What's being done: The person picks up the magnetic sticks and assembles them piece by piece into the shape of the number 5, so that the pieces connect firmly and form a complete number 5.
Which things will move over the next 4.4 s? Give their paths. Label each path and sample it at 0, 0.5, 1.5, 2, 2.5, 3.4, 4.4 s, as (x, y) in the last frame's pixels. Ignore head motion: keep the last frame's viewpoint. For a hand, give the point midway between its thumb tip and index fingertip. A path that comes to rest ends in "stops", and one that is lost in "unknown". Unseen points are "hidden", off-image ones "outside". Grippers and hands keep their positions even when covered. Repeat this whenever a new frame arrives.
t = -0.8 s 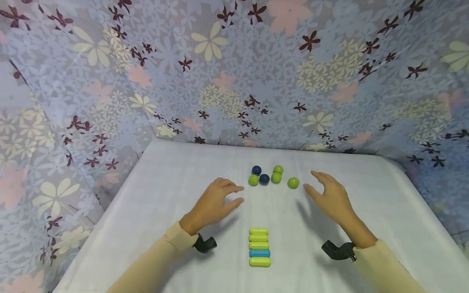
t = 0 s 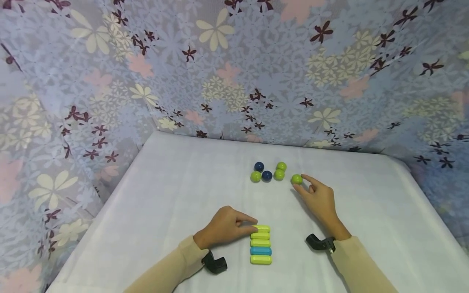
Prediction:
green magnetic ball: (297, 180) (297, 180) (278, 218) (272, 219) (273, 217) (277, 214) (279, 213)
green magnetic ball: (256, 177) (256, 177) (256, 177) (256, 177) (256, 177) (257, 177) (249, 188)
lime green magnetic stick: (261, 229) (260, 227) (257, 220) (257, 218) (258, 217) (266, 212) (266, 212)
left hand: (263, 226) (262, 226) (260, 218) (260, 215) (260, 213) (262, 174) (256, 188)
right hand: (303, 179) (303, 179) (284, 216) (277, 218) (278, 216) (282, 213) (285, 211)

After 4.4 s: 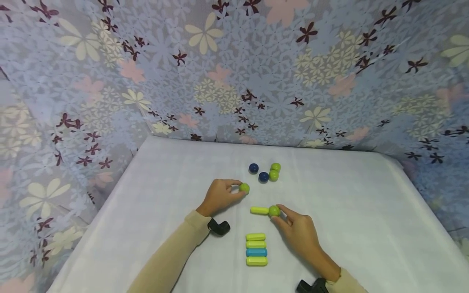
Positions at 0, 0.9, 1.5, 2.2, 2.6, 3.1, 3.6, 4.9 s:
green magnetic ball: (244, 188) (246, 208) stops
lime green magnetic stick: (256, 237) (256, 237) (256, 237) (256, 236) (254, 237) (237, 219) (240, 218) (241, 213)
left hand: (251, 188) (252, 207) (251, 204) (256, 236) (255, 237) (241, 223) (246, 225) (251, 202)

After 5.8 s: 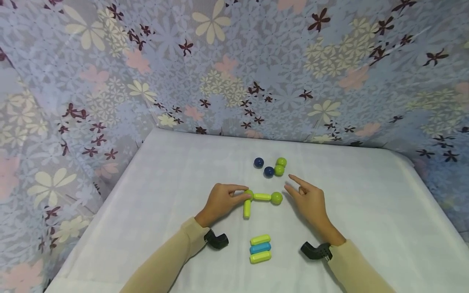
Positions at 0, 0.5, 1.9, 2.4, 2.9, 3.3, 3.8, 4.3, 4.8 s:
green magnetic ball: (279, 170) (279, 170) (262, 211) (248, 222) stops
left hand: (256, 192) (258, 188) (257, 189) (257, 189) (257, 189) (254, 189) (252, 213) (254, 221) (254, 220)
right hand: (291, 180) (286, 170) (270, 210) (255, 222) (254, 221) (261, 217) (270, 227) (268, 237) (271, 235)

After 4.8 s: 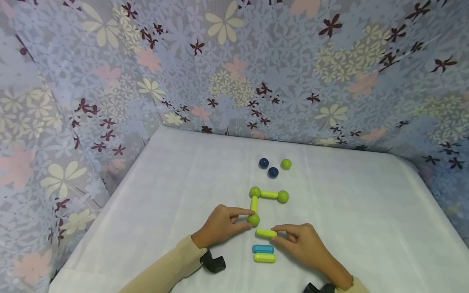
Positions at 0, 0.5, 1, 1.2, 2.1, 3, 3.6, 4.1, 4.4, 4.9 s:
dark blue magnetic ball: (273, 173) (273, 173) (273, 173) (273, 173) (273, 173) (273, 173) (278, 170) (294, 185) (290, 216) (285, 222)
lime green magnetic stick: (267, 233) (273, 223) (271, 221) stops
right hand: (276, 234) (281, 224) (281, 222) (281, 221) (288, 206) (282, 170) (284, 171) (300, 187) (297, 215) (291, 224)

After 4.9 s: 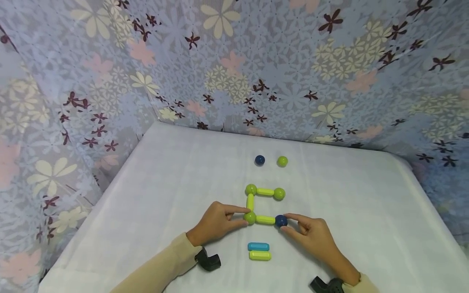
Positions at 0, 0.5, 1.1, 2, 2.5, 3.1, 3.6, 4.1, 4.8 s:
light blue magnetic stick: (259, 247) (259, 247) (259, 247) (260, 243) (273, 243) (289, 239) (282, 235) stops
right hand: (287, 222) (287, 220) (275, 238) (271, 245) (282, 249) (298, 245) (288, 245) (293, 232) (287, 218)

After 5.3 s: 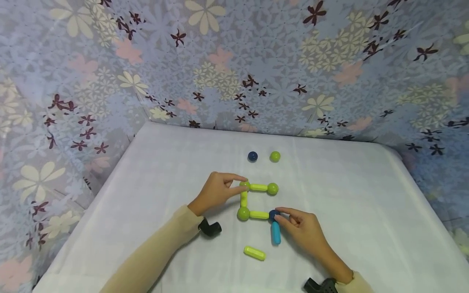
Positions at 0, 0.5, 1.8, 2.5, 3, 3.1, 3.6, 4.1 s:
dark blue magnetic ball: (252, 156) (254, 156) (253, 223) (279, 258) (279, 253) stops
left hand: (254, 183) (259, 155) (260, 220) (287, 259) (286, 254) (286, 254) (263, 247) (254, 248)
right hand: (280, 213) (281, 213) (280, 212) (281, 213) (281, 213) (281, 213) (289, 222) (288, 252)

